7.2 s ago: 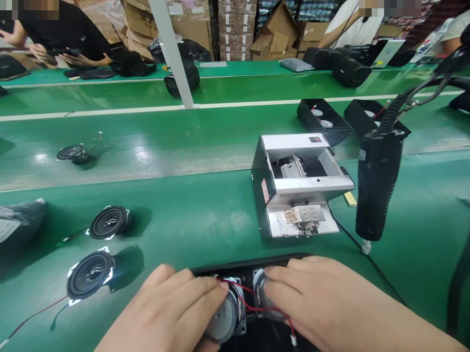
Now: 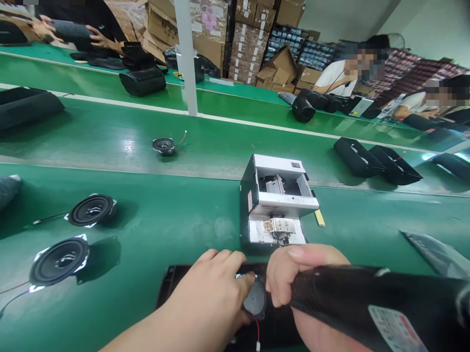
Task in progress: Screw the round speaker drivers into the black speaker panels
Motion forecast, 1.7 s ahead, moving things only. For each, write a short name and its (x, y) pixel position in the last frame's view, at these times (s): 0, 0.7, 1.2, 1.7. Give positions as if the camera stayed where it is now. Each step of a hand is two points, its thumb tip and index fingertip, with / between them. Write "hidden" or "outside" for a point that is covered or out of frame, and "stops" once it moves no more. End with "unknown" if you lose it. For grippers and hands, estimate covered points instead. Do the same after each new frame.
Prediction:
round speaker driver: (253, 297) (255, 305) (261, 312) (261, 312)
black electric screwdriver: (378, 306) (406, 330) outside hidden
left hand: (247, 313)/(253, 284) (245, 304)/(249, 286) (206, 311)/(240, 272) (237, 303)/(248, 282)
right hand: (375, 318)/(297, 251) outside/(315, 246) unknown

